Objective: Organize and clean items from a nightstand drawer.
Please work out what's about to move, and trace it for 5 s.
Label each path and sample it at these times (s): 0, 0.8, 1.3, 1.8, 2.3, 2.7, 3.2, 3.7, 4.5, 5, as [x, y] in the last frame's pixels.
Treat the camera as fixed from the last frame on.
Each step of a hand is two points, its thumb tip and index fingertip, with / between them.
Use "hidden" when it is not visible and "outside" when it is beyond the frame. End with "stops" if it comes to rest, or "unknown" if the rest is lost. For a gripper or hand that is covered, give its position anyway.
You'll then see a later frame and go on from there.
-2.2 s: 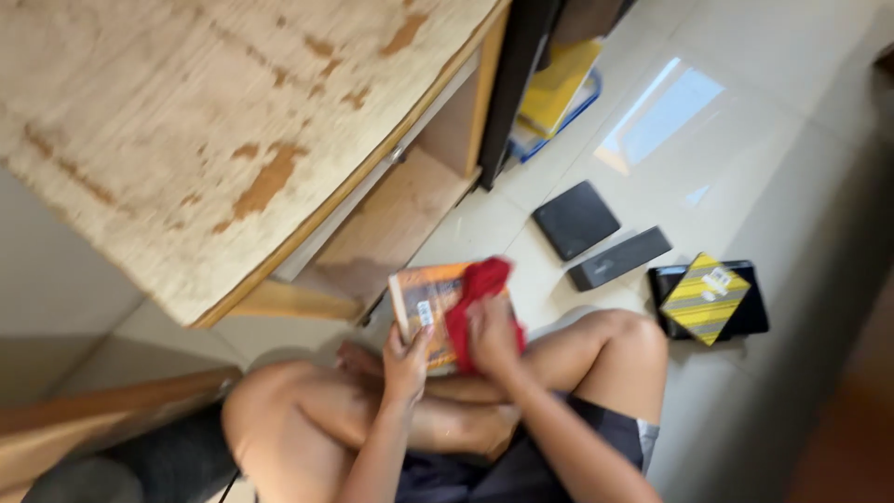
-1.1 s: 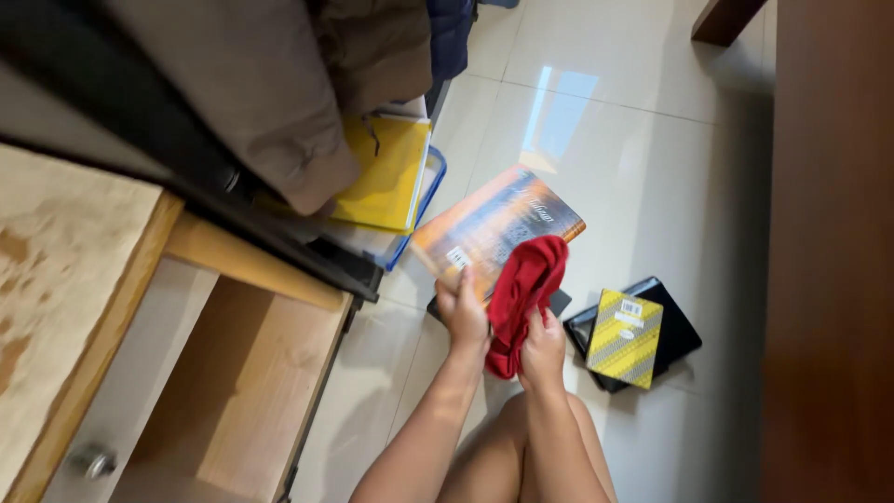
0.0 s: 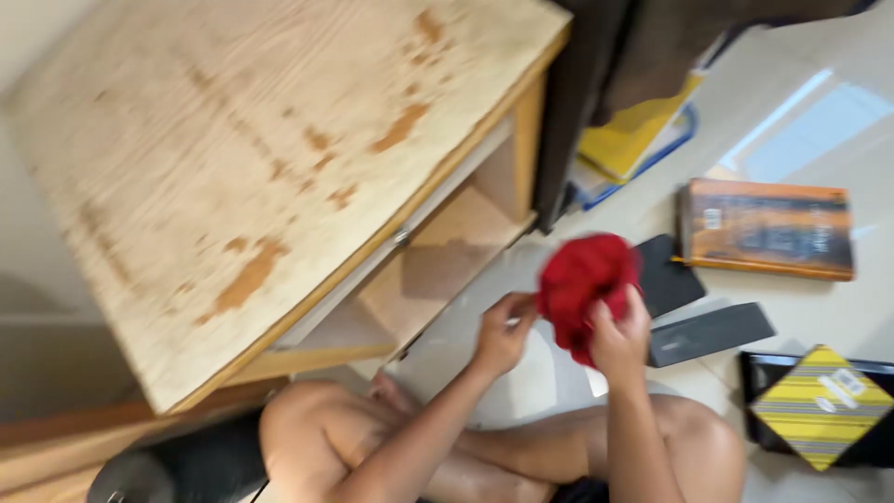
red cloth: [587, 291] [506, 317] [460, 333] [450, 335] [477, 295] [495, 267] [515, 237] [524, 324] [463, 245] [459, 291]
left hand: [533, 311]/[536, 301] [442, 351]/[435, 341] [455, 389]/[449, 370] [447, 348]/[447, 344] [413, 370]/[410, 343] [423, 341]/[412, 321] [436, 320]/[431, 305] [497, 379]/[457, 321] [451, 340]/[442, 321] [432, 369]/[432, 366]
right hand: [600, 303]/[611, 283] [409, 261]/[417, 253] [484, 318]/[468, 311] [469, 332]/[463, 305] [408, 276]/[406, 268] [409, 228]/[409, 218] [458, 227]/[461, 213] [550, 300]/[537, 293] [469, 228]/[477, 202] [445, 285]/[446, 275]

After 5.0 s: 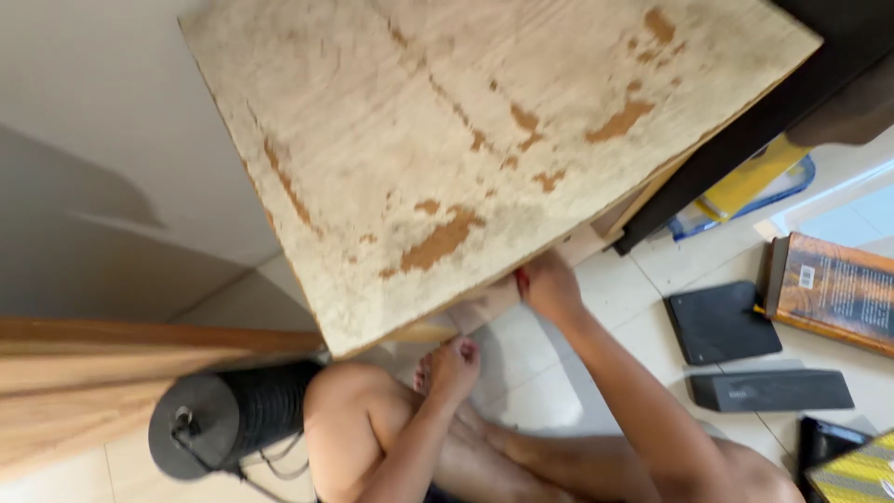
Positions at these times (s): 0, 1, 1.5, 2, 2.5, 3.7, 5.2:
red cloth: [521, 279] [486, 289] [468, 293] hidden hidden [571, 352] hidden
left hand: [473, 348]/[473, 346] [470, 332]/[466, 319] [479, 339]/[479, 333] [475, 273]/[470, 266] [462, 231]/[457, 221] [540, 321]/[545, 309] [472, 327]/[470, 310]
right hand: [509, 271]/[511, 261] [429, 236]/[424, 210] [469, 301]/[458, 279] [440, 213]/[440, 202] [464, 175]/[464, 174] [599, 322]/[566, 316] [396, 220]/[401, 198]

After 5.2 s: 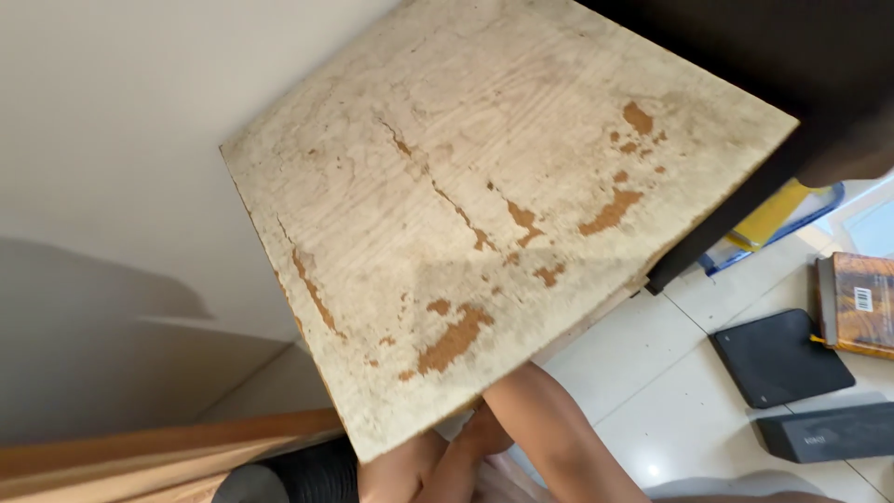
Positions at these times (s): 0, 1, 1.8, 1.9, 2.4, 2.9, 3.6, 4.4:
red cloth: hidden [481, 424] [610, 270] [612, 267] [626, 249] hidden hidden [635, 259]
left hand: [522, 405]/[517, 383] [474, 386]/[504, 391] [585, 257]/[570, 243] [622, 238]/[607, 222] [637, 247]/[623, 218] [593, 201]/[586, 189] [595, 211]/[603, 220] [651, 276]/[627, 255]
right hand: [430, 304]/[432, 278] [471, 392]/[464, 375] [722, 306]/[744, 265] [712, 302]/[739, 249] [731, 292]/[701, 220] [695, 278]/[701, 209] [689, 291]/[699, 211] [781, 401]/[767, 351]

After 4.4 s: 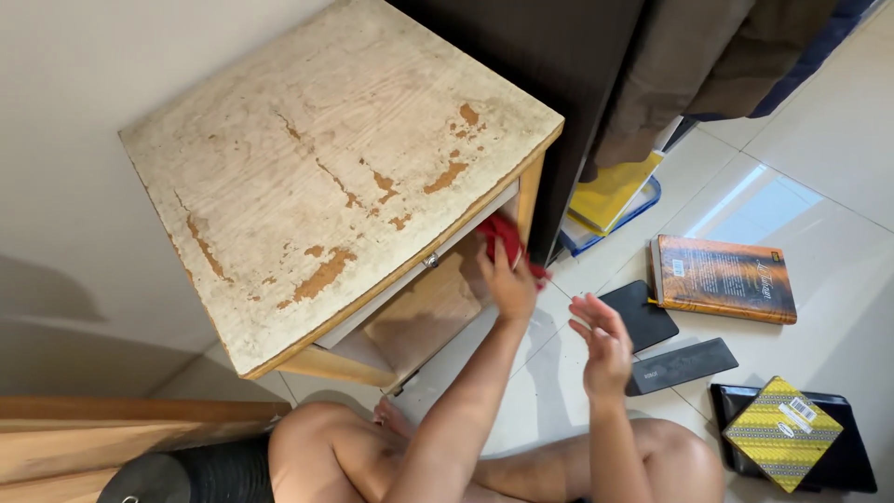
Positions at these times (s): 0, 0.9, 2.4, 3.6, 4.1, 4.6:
orange hardcover book: [724, 279] [724, 279] [724, 279] [724, 279] [711, 270] [722, 258]
red cloth: [504, 240] [529, 361] [425, 382] [494, 392] stops
left hand: [514, 251]/[495, 234] [524, 365]/[515, 324] [476, 445]/[473, 430] [466, 395]/[465, 376] [621, 312]/[626, 293] [671, 314]/[668, 262]
right hand: [599, 331]/[590, 297] [531, 344]/[535, 323] [428, 382]/[430, 374] [675, 297]/[668, 299] [689, 284]/[682, 290] [703, 282]/[704, 291]

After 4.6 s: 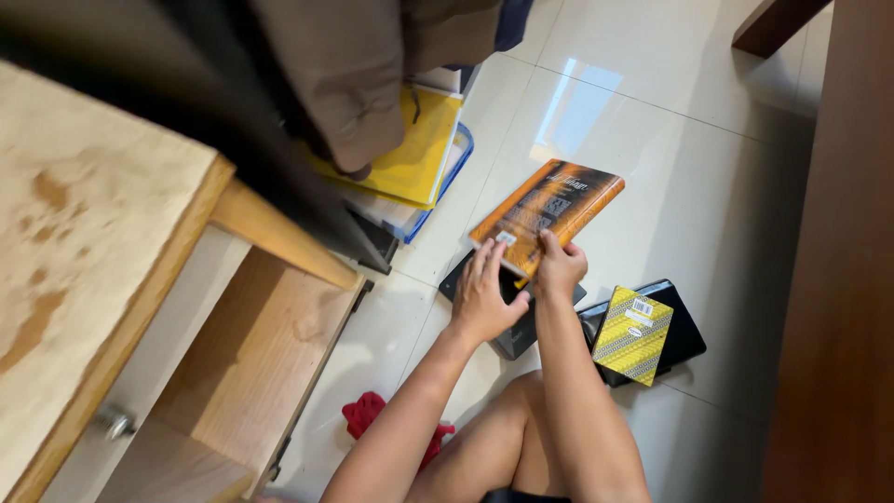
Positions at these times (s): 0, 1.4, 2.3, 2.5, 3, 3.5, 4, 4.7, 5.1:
orange hardcover book: [546, 217] [188, 475] hidden hidden [111, 447] stops
flat black square device: [458, 279] [458, 279] [458, 279] [458, 279] [489, 280] [481, 293] [353, 348] hidden hidden
left hand: [522, 292]/[500, 239] [291, 434]/[296, 426] [273, 404]/[284, 390] [306, 411]/[314, 396] [459, 334]/[450, 325] [461, 320]/[446, 312] [290, 366]/[292, 352] [258, 358]/[249, 349] [255, 330]/[251, 321]
right hand: [547, 232]/[552, 239] [305, 395]/[305, 370] [210, 379]/[210, 364] [256, 362]/[258, 347] [499, 268]/[524, 249] [513, 268]/[519, 275] [382, 374]/[386, 368] [256, 308]/[262, 290] [245, 305]/[243, 288]

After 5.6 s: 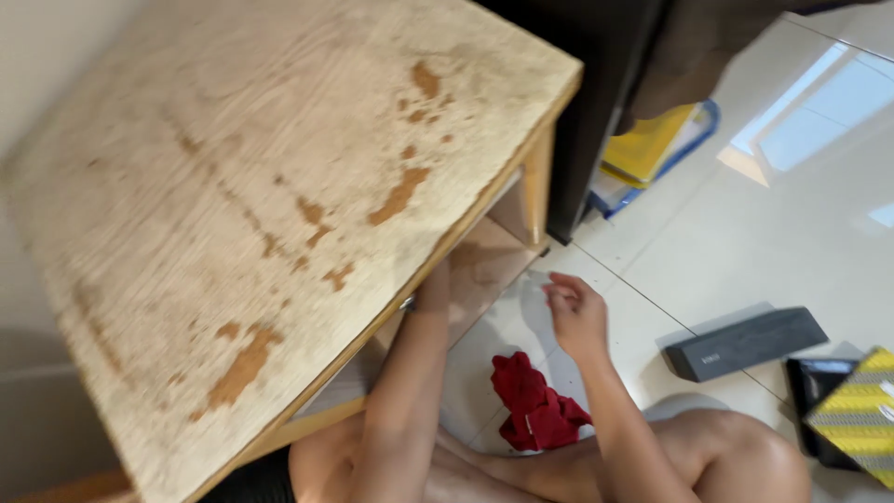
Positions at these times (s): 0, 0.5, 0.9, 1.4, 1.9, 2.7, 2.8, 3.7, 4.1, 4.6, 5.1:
long dark gray speaker: [745, 344] [745, 344] [760, 361] [525, 333] [497, 272] [477, 293] [475, 297] [488, 278] [493, 255] [493, 237] [481, 208]
left hand: [433, 232]/[422, 217] [547, 307]/[548, 290] [655, 376]/[654, 360] [517, 334]/[506, 323] [490, 262]/[483, 245] [514, 328]/[460, 298] [502, 330]/[456, 298] [469, 274]/[446, 265] [477, 248]/[469, 241] [487, 265]/[480, 252] [784, 392]/[777, 371]
right hand: [557, 293]/[552, 277] [662, 314]/[728, 307] [708, 350]/[818, 375] [538, 377]/[559, 313] [502, 302]/[519, 251] [472, 324]/[504, 280] [465, 330]/[500, 289] [494, 310]/[520, 275] [475, 278]/[509, 243] [552, 307]/[564, 314] [855, 415]/outside

